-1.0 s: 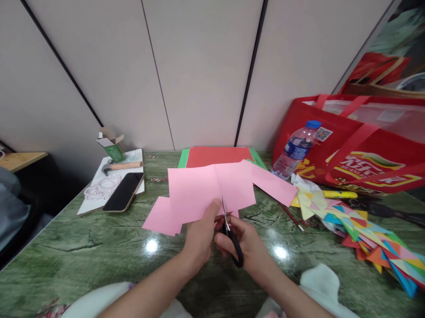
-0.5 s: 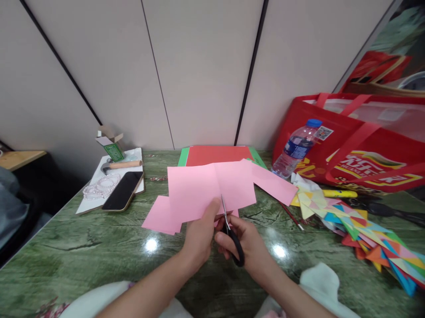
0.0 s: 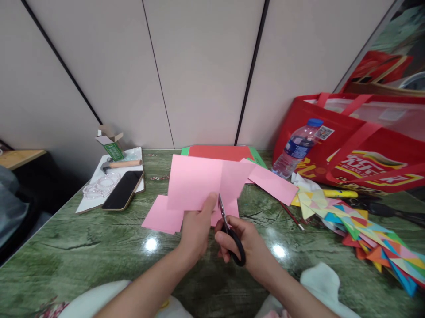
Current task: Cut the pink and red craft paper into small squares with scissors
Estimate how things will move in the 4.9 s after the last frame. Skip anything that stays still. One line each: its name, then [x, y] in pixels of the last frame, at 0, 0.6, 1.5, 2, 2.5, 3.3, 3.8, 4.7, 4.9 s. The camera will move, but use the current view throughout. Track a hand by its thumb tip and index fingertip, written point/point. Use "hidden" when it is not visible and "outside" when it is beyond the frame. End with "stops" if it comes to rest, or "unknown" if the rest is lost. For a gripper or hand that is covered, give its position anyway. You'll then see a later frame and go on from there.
black-handled scissors: [228, 231] [263, 204] [260, 210] [225, 238] [230, 235] stops
pink paper sheet: [209, 185] [207, 234] [218, 182] [200, 177] [205, 187] stops
left hand: [214, 193]/[216, 200] [209, 203]/[206, 212] [216, 189]/[210, 185] [205, 182]/[199, 172] [211, 195]/[208, 198] [212, 193]/[215, 203] [212, 194]/[216, 202] unknown
right hand: [212, 237]/[218, 236] [248, 200]/[248, 196] [248, 200]/[246, 201] [210, 264]/[211, 240] [216, 249]/[214, 234] [215, 251]/[217, 231] [215, 250]/[215, 231] [213, 244]/[218, 234] [213, 241]/[218, 236]

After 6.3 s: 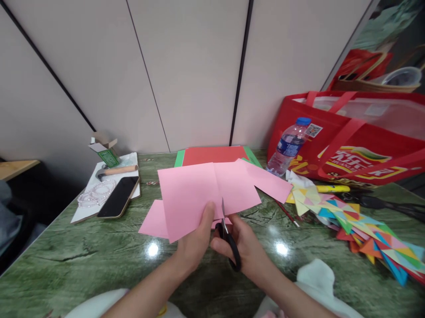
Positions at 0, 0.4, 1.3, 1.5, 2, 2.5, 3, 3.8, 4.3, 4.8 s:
black-handled scissors: [226, 234] [226, 234] [227, 235] [228, 235] [231, 236] [231, 234] [234, 234] [235, 236] [236, 236] [227, 229]
pink paper sheet: [209, 195] [208, 195] [208, 196] [210, 196] [214, 197] [214, 196] [218, 199] [221, 200] [219, 200] [196, 181]
left hand: [209, 204]/[203, 200] [212, 203]/[204, 199] [211, 204]/[211, 205] unknown
right hand: [209, 243]/[211, 218] [206, 248]/[217, 224] [206, 242]/[217, 225] [207, 242]/[216, 225] [210, 240]/[219, 221] [209, 238]/[217, 217] [210, 237]/[216, 223] [210, 235]/[213, 231] [211, 235]/[220, 235] [212, 250]/[215, 221]

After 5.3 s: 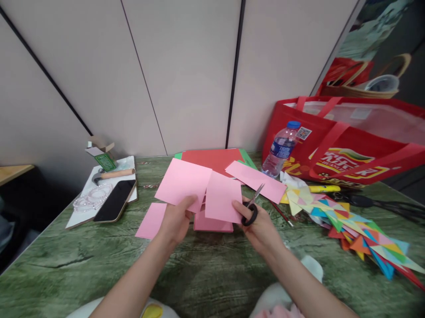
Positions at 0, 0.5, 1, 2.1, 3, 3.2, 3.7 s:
black-handled scissors: [252, 206] [256, 205] [257, 205] [221, 226] [230, 215] [233, 212] [246, 210]
pink paper sheet: [199, 190] [203, 191] [180, 183] hidden hidden hidden hidden
pink paper square: hidden hidden [227, 196] [159, 220] [152, 218] stops
folded pink sheet with diagonal crease: [212, 225] [212, 225] [212, 225] [212, 225] [212, 225] [211, 210] [212, 209]
left hand: [197, 194]/[191, 184] [174, 182]/[175, 179] [168, 181]/[169, 177] [159, 203]/[156, 190] [198, 203]/[200, 196] [197, 203]/[198, 198] [190, 185]/[194, 182]
right hand: [235, 203]/[235, 197] [236, 203]/[242, 196] [239, 202]/[246, 197] [223, 234]/[216, 223] [229, 218]/[227, 211] [230, 215]/[229, 208] [231, 207]/[239, 206]

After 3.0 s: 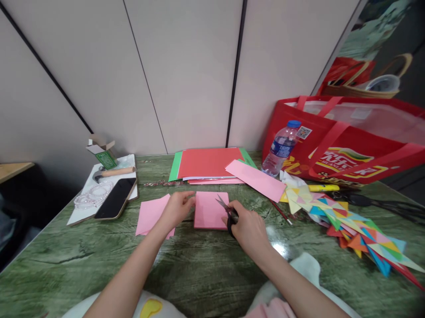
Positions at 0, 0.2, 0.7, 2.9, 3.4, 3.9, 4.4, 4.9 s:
black-handled scissors: [230, 213] [233, 210] [246, 208] [243, 204] [248, 206] [254, 207] [222, 232] [217, 235]
folded pink sheet with diagonal crease: [211, 210] [211, 208] [212, 206] [208, 200] [212, 192] [217, 189] [188, 177] [194, 182]
left hand: [198, 201]/[200, 194] [197, 201]/[198, 196] [191, 182]/[194, 180] unknown
right hand: [229, 216]/[227, 210] [230, 213]/[229, 206] [231, 205]/[238, 203] [229, 203]/[237, 201] [236, 198]/[241, 196] [240, 198]/[246, 197] [206, 249]/[211, 224] [200, 261]/[203, 237]

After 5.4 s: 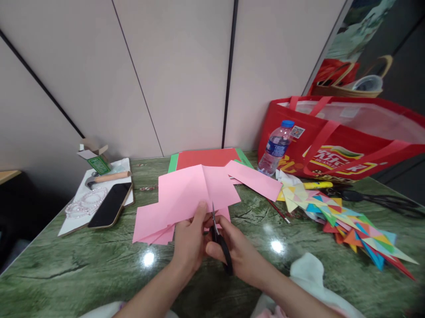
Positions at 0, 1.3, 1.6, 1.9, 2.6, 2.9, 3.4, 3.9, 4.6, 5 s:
left hand: [208, 202]/[213, 214] [206, 207]/[212, 229] [207, 206]/[213, 229] [207, 205]/[213, 228] [206, 207]/[214, 227] [206, 208]/[214, 226] [205, 208]/[213, 225] [205, 208]/[214, 223] [205, 209]/[214, 223] [205, 209]/[216, 229]
right hand: [204, 249]/[207, 231] [208, 255]/[206, 237] [210, 257]/[205, 237] [212, 261]/[206, 238] [211, 258]/[207, 238] [210, 258]/[207, 238] [210, 257]/[207, 240] [208, 257]/[208, 241] stops

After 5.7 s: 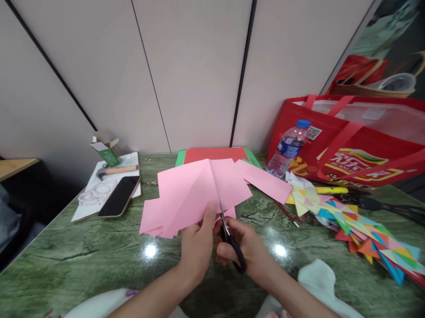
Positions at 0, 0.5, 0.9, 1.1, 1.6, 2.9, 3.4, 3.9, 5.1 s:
black-handled scissors: [227, 236] [227, 236] [228, 235] [228, 235] [227, 235] [230, 231] [269, 205] [251, 213] [221, 238]
folded pink sheet with diagonal crease: [204, 191] [204, 191] [205, 190] [205, 190] [204, 191] [208, 193] [202, 202] [202, 209] [195, 185]
left hand: [214, 206]/[220, 226] [215, 207]/[222, 226] [215, 207]/[221, 227] [215, 207]/[222, 225] [215, 206]/[221, 224] [220, 208]/[229, 226] [193, 203]/[190, 211] [201, 195]/[198, 197] [208, 190]/[208, 186]
right hand: [213, 252]/[215, 236] [212, 248]/[217, 238] [213, 248]/[218, 239] [213, 247]/[218, 239] [211, 245]/[217, 239] [213, 241]/[218, 228] [253, 199]/[257, 195] [238, 209]/[237, 207] [213, 253]/[211, 235]

